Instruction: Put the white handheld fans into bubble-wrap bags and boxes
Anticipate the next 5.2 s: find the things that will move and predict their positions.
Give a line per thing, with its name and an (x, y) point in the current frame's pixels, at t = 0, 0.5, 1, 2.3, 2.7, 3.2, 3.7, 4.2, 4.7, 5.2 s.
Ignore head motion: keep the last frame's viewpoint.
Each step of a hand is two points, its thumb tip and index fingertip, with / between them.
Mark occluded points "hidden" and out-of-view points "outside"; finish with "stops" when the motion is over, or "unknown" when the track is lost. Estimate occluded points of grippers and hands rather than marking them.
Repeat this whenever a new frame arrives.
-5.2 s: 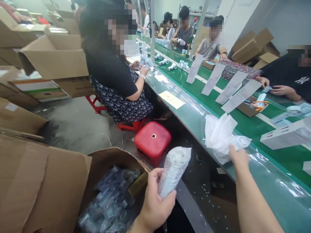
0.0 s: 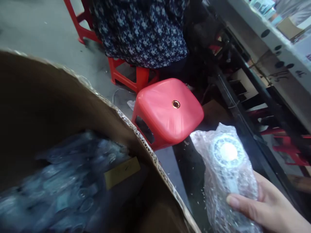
bubble-wrapped handheld fan: (229, 178) hidden hidden outside hidden hidden hidden hidden hidden hidden

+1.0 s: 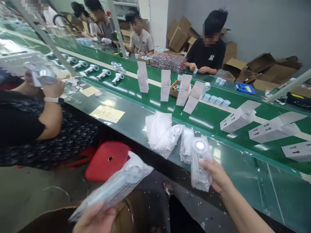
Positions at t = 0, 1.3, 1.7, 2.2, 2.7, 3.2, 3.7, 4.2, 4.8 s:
bubble-wrapped handheld fan: (201, 163) (192, 141) (196, 132) stops
bubble-wrapped handheld fan: hidden (170, 131) (194, 121) (203, 126) (218, 123) (219, 103) (195, 78) (243, 60) (249, 84)
small white box: (194, 98) (194, 98) (194, 98) (194, 98) (194, 98) (194, 98) (194, 98) (211, 108) (228, 101)
right hand: (199, 162)/(198, 155) (191, 139)/(193, 138) (197, 137)/(196, 134) (199, 139)/(195, 138) (209, 138)/(203, 136) (200, 127)/(196, 123) (197, 112)/(199, 108) (214, 108)/(218, 98) (221, 115)/(226, 106)

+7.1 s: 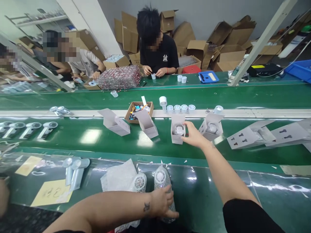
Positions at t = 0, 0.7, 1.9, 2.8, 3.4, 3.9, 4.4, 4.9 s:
bubble-wrapped handheld fan: (164, 189) (126, 120) (139, 137) (139, 137) (139, 137) hidden hidden hidden
bubble-wrapped handheld fan: (138, 188) (138, 188) (134, 194) (107, 127) (115, 133) hidden hidden hidden
white handheld fan: (79, 173) (79, 173) (79, 173) hidden hidden (84, 181) (153, 213) outside
small white box: (178, 130) (184, 139) stops
small white box: (148, 124) (144, 137) stops
small white box: (115, 122) (115, 122) (115, 122) (128, 134) (127, 131) (132, 131) stops
bubble-wrap bag: hidden hidden hidden hidden hidden hidden (130, 185) (117, 193)
left hand: (165, 210)/(177, 213) (127, 120)/(120, 115) (134, 207)/(136, 199) (120, 130)/(123, 131) (82, 162)/(83, 161) (84, 184)/(87, 194) (133, 213)/(136, 212) (128, 206)/(125, 207)
right hand: (183, 138)/(181, 126) (149, 138)/(146, 127) (128, 151)/(124, 147) (127, 133)/(124, 124) (125, 137)/(126, 126) (98, 178)/(105, 176) (149, 205)/(155, 200) outside/(131, 217)

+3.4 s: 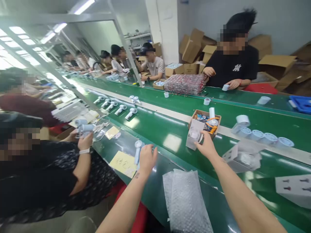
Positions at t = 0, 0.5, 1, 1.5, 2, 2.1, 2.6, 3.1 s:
white handheld fan: hidden (158, 168) outside outside outside outside outside outside
small white box: (195, 135) (206, 138) stops
bubble-wrap bag: hidden hidden (190, 194) (190, 199) (200, 204) (201, 201) (215, 230) outside
left hand: (158, 149)/(156, 148) (160, 172)/(158, 182) (195, 232)/outside (204, 225)/(200, 225) outside (198, 232)/outside outside outside
right hand: (195, 141)/(198, 131) (183, 176)/(182, 176) outside outside outside outside outside outside

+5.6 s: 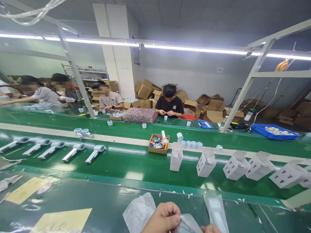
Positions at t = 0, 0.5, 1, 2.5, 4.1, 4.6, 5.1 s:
white handheld fan: hidden (197, 223) hidden (207, 215) stops
bubble-wrap bag: (187, 225) (195, 219) hidden (207, 214) stops
stack of bubble-wrap bags: (140, 212) (140, 212) (153, 210) (152, 216) hidden hidden (161, 211)
left hand: (183, 221)/(179, 225) outside/(181, 232) outside/(156, 223) (141, 189)/(138, 194) unknown

